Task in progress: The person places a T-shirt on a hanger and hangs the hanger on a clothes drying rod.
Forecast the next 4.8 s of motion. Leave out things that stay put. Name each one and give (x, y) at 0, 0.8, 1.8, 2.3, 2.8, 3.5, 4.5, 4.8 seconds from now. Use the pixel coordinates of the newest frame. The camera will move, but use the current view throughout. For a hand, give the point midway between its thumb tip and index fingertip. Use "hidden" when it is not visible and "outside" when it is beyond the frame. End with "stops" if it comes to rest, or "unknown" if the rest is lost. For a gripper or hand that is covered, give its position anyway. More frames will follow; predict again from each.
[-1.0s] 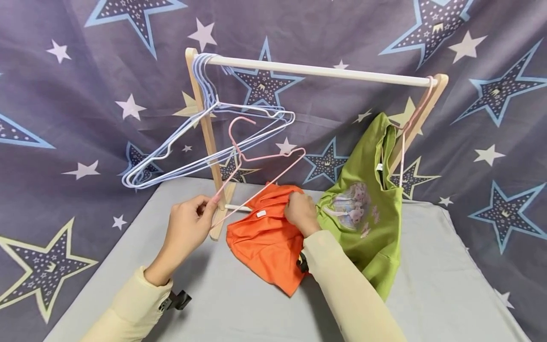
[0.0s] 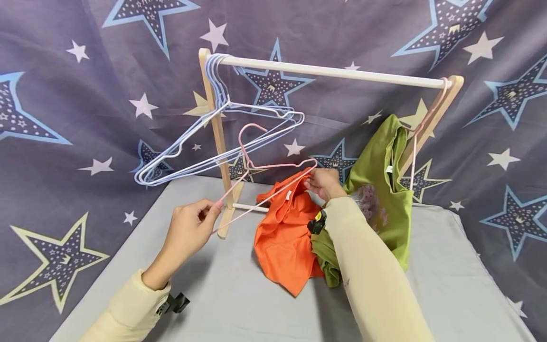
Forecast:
pink wire hanger: (259, 178) (257, 180) (260, 166) (265, 166) (268, 166) (273, 163) (286, 161) (286, 159)
orange T-shirt: (286, 233) (290, 230) (287, 220) (287, 218) (284, 220) (290, 219) (280, 225) (277, 227)
left hand: (216, 207) (216, 210) (230, 198) (243, 198) (248, 199) (275, 217) (244, 236) (241, 219)
right hand: (300, 171) (304, 153) (260, 158) (260, 156) (262, 160) (265, 154) (283, 148) (280, 152)

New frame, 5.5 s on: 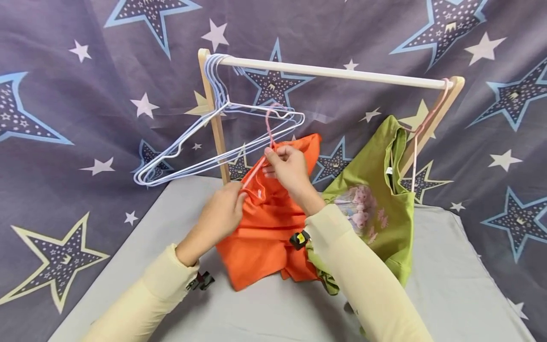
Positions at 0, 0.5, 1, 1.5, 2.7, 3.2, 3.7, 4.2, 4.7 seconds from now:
pink wire hanger: (268, 156) (253, 127) (244, 127) (250, 127) (263, 139) (283, 142) (297, 140) (297, 135) (292, 134)
orange T-shirt: (270, 219) (254, 198) (249, 196) (249, 197) (251, 203) (258, 206) (261, 202) stops
left hand: (239, 194) (214, 163) (198, 163) (199, 160) (213, 173) (220, 168) (201, 203) (215, 215) (223, 222)
right hand: (262, 152) (298, 144) (305, 162) (305, 165) (281, 137) (260, 141) (275, 132) (277, 130) (271, 132)

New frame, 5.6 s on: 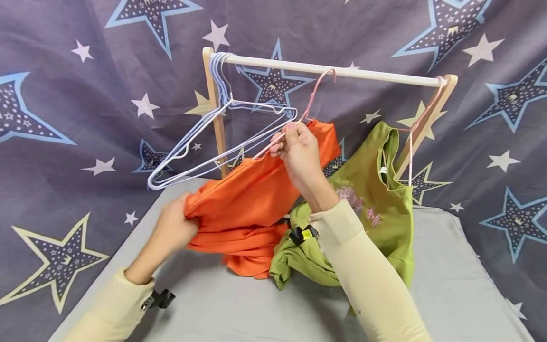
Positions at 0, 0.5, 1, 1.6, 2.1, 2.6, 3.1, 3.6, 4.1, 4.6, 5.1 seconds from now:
pink wire hanger: (297, 131) (294, 131) (300, 132) (280, 140) (274, 136) (270, 138) (267, 144) (283, 145) (292, 149) (302, 140) (345, 114)
orange T-shirt: (251, 202) (248, 206) (259, 208) (251, 209) (251, 204) (248, 204) (248, 207) (256, 208) (262, 212) (269, 208) (295, 194)
left hand: (189, 211) (201, 230) (233, 225) (230, 174) (220, 168) (210, 171) (210, 176) (226, 171) (242, 184) (241, 198) (266, 209)
right hand: (280, 128) (276, 131) (280, 134) (257, 143) (313, 128) (320, 140) (333, 151) (306, 154) (273, 147) (286, 134) (330, 102)

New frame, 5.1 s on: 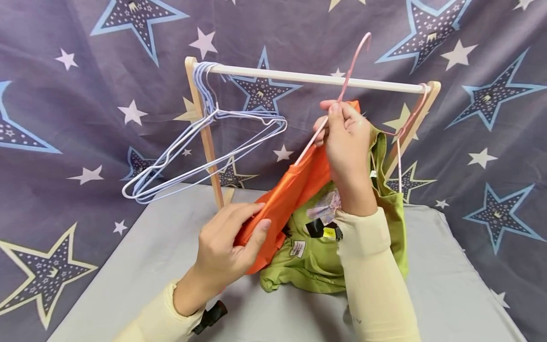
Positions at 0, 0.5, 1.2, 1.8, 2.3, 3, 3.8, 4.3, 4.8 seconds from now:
pink wire hanger: (332, 117) (346, 116) (353, 129) (351, 135) (350, 136) (353, 135) stops
orange T-shirt: (286, 198) (283, 219) (290, 224) (291, 226) (294, 225) (298, 224) stops
left hand: (258, 214) (233, 213) (175, 170) (200, 188) (204, 190) (213, 176) stops
right hand: (317, 106) (335, 103) (343, 116) (340, 125) (338, 128) (344, 133) (346, 127) (281, 92) (217, 186)

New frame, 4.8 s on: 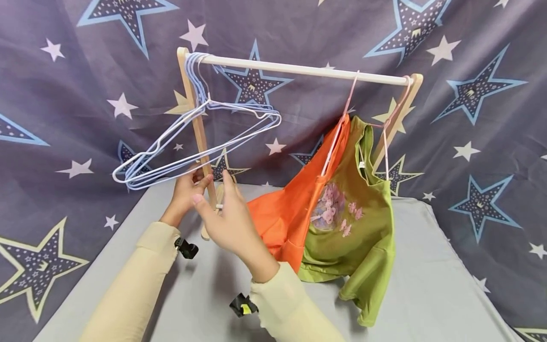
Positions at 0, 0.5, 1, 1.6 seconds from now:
pink wire hanger: (341, 125) (341, 125) (345, 124) (367, 133)
orange T-shirt: (291, 211) (297, 204) (304, 205) (335, 201)
right hand: (208, 179) (275, 177) (303, 191) (328, 193)

